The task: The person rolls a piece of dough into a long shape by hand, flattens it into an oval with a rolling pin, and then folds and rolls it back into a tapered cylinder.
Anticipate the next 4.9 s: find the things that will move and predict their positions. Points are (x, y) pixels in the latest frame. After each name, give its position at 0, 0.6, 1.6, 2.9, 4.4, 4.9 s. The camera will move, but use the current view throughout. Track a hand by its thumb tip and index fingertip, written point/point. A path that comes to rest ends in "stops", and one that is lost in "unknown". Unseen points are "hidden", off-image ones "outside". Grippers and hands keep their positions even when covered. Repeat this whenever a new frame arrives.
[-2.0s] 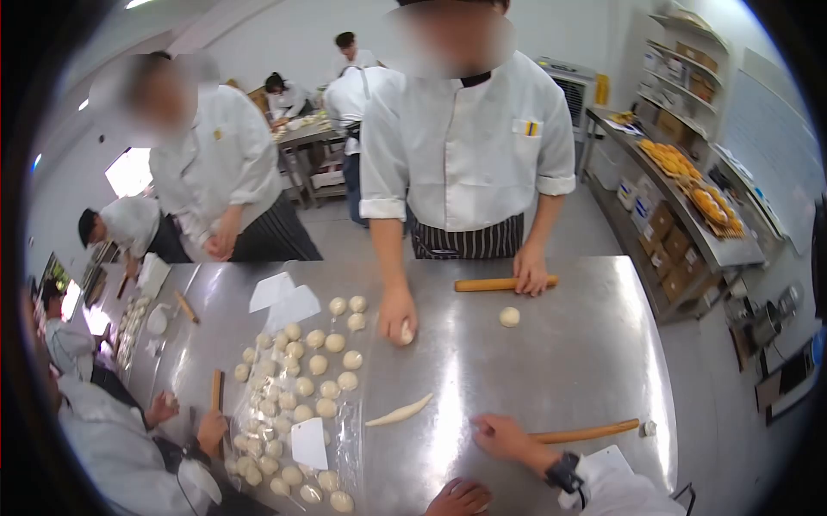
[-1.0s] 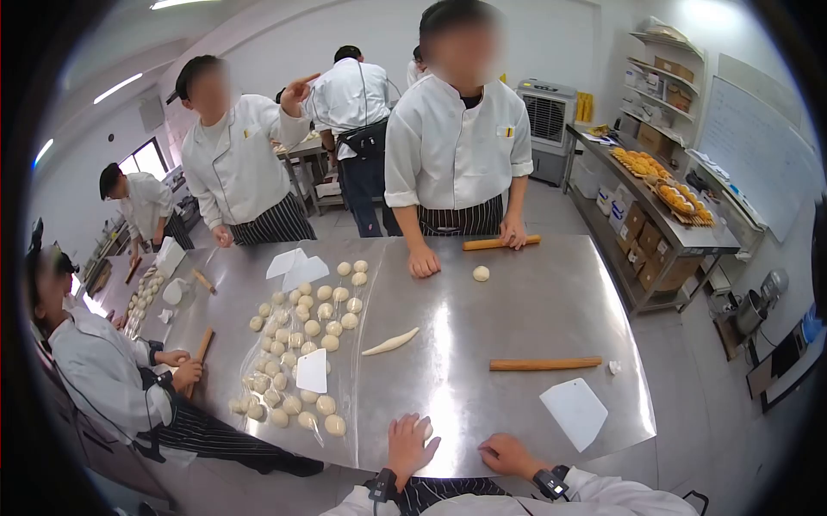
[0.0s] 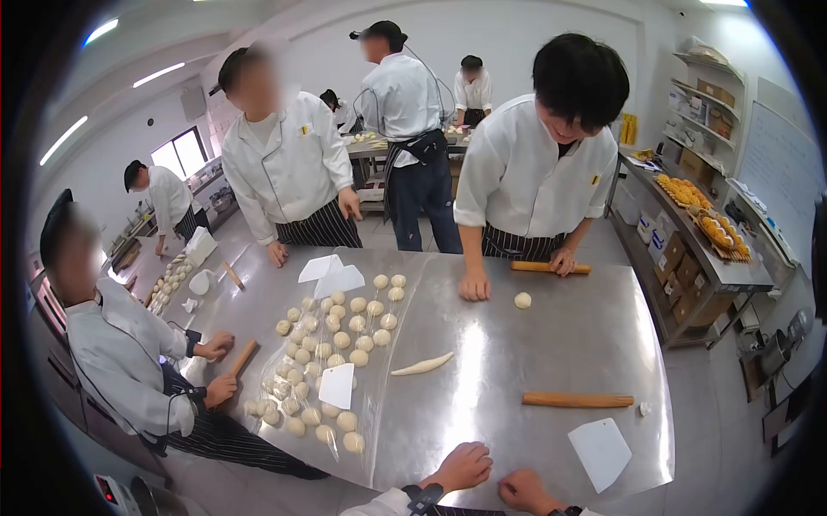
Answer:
wooden rolling pin: (578, 400) (578, 400) (578, 400) (578, 400) (573, 399) (551, 447)
left hand: (489, 468)/(488, 464) (479, 452)/(478, 449) (475, 430)/(473, 429) (453, 447)/(453, 447) (501, 450)/(495, 422) (471, 432)/(473, 429)
right hand: (501, 489)/(501, 486) (502, 489)/(502, 485) (503, 490)/(503, 488) (502, 487)/(501, 486) (583, 413)/(585, 396) (553, 473)/(563, 461)

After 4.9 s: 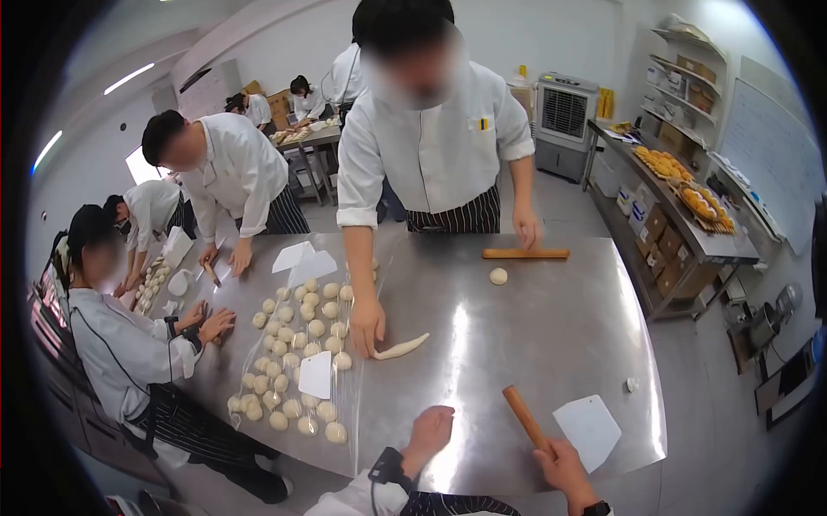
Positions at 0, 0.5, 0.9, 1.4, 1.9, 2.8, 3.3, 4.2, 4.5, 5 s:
wooden rolling pin: (532, 428) (531, 438) (508, 426) (477, 423) (479, 402) (467, 415) (461, 412) (461, 420) (461, 400) (464, 378)
left hand: (449, 415)/(452, 412) (467, 407)/(469, 393) (487, 444)/(474, 413) (446, 438)/(432, 411) (451, 388)/(439, 365) (440, 416)/(425, 394) (435, 413)/(425, 386) (433, 432)/(418, 402) (434, 389)/(422, 364) (431, 389)/(432, 376)
right hand: (536, 455)/(546, 442) (538, 459)/(545, 447) (516, 445)/(526, 431) (474, 437)/(475, 420) (475, 382)/(487, 357) (488, 420)/(500, 400) (486, 407)/(500, 387) (483, 426)/(498, 400) (480, 383)/(493, 362) (486, 388)/(492, 371)

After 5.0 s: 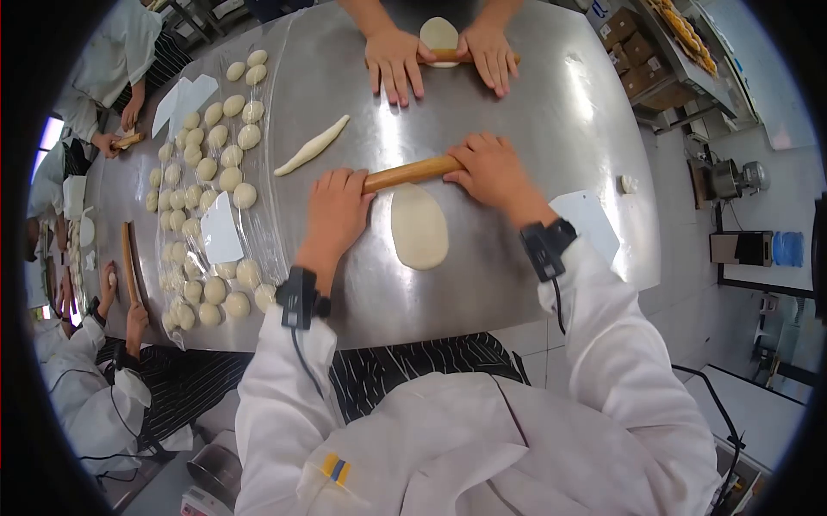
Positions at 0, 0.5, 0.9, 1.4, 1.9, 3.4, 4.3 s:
wooden rolling pin: (413, 172) (426, 216) (423, 161) (430, 239) (426, 198) (418, 225) (398, 147)
left hand: (370, 197)/(366, 177) (386, 220)/(368, 187) (366, 134)/(349, 118) (378, 260)/(367, 233) (384, 179)/(355, 149) (393, 249)/(354, 215) (367, 172)/(361, 149)
right hand: (448, 181)/(452, 156) (456, 197)/(467, 164) (448, 108)/(454, 103) (466, 242)/(472, 214) (462, 165)/(468, 139) (462, 221)/(477, 184) (437, 155)/(436, 131)

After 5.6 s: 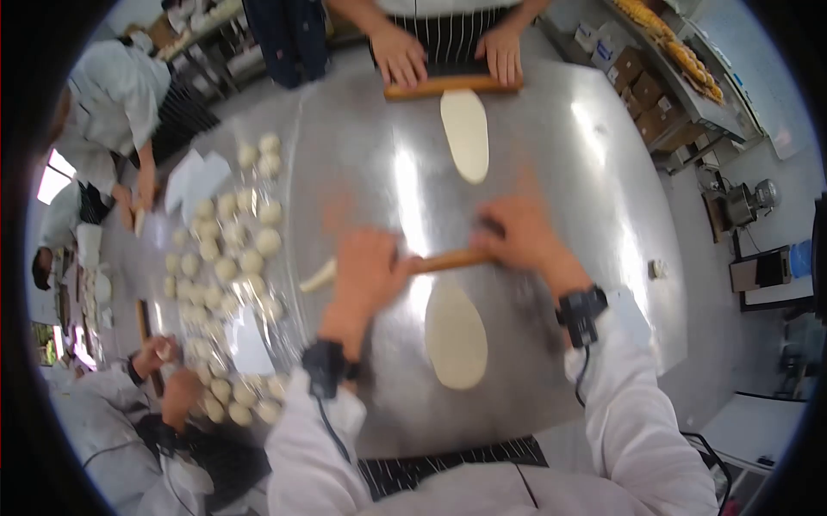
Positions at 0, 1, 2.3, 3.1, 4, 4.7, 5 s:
wooden rolling pin: (447, 261) (457, 332) (471, 358) (442, 256) (458, 316) (453, 267) (463, 344)
left hand: (413, 259)/(397, 249) (426, 336)/(404, 308) (425, 384)/(405, 358) (393, 281)/(396, 259) (412, 306)/(394, 273) (400, 292)/(397, 274) (399, 367)/(394, 346)
right hand: (476, 240)/(482, 221) (491, 312)/(503, 283) (499, 359)/(508, 328) (481, 263)/(482, 237) (489, 275)/(502, 243) (501, 262)/(504, 241) (519, 339)/(526, 316)

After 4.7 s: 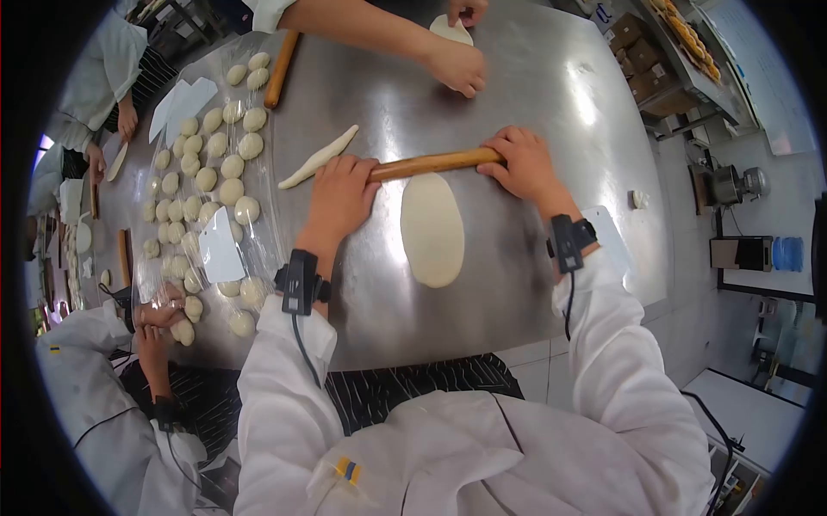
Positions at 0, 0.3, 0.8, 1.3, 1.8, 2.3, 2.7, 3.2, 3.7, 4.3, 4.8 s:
wooden rolling pin: (433, 163) (440, 233) (445, 264) (445, 226) (437, 209) (442, 251) (433, 196) (441, 257) (434, 226) (429, 195) (438, 239)
left hand: (378, 185)/(376, 167) (374, 258)/(369, 232) (398, 276)/(374, 239) (385, 199)/(365, 170) (382, 234)/(380, 210) (396, 271)/(372, 235) (379, 187)/(361, 165) (390, 278)/(385, 247) (392, 228)/(370, 193) (371, 216)/(372, 191) (398, 250)/(367, 212)
right hand: (480, 162)/(484, 144) (497, 235)/(505, 210) (491, 262)/(507, 228) (483, 180)/(498, 155) (485, 215)/(487, 190) (483, 243)/(494, 212) (474, 148)/(482, 136) (486, 267)/(495, 236) (476, 204)/(490, 175) (477, 203)/(485, 178) (483, 227)/(496, 191)

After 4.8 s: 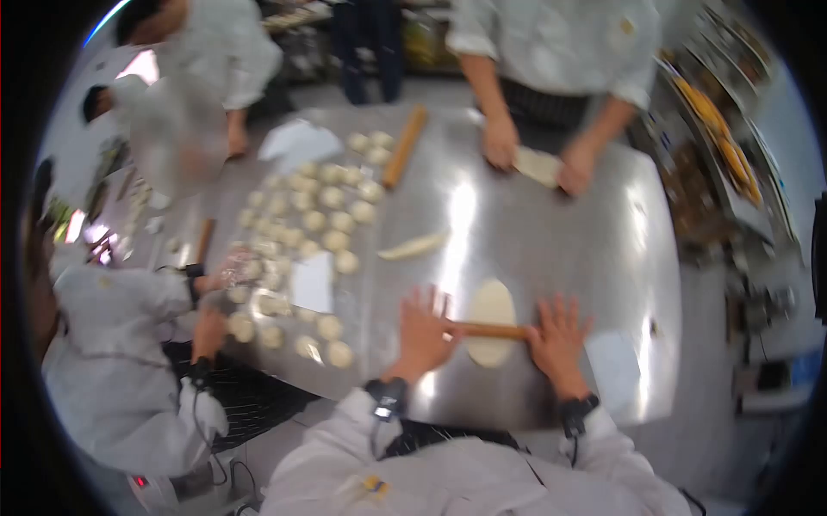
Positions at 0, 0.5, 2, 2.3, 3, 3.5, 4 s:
wooden rolling pin: (492, 332) (494, 309) (575, 346) (562, 350) (413, 318) (410, 296) (416, 290)
left hand: (460, 332)/(445, 296) (473, 341)/(454, 306) (523, 324)/(518, 285) (518, 326)/(505, 288) (410, 351)/(403, 331) (439, 335)/(437, 315) (487, 285)/(488, 271)
right hand: (529, 330)/(544, 304) (514, 339)/(530, 310) (563, 394)/(576, 379) (551, 397)/(568, 384) (410, 418)/(413, 380) (505, 344)/(510, 329) (502, 289)/(503, 277)

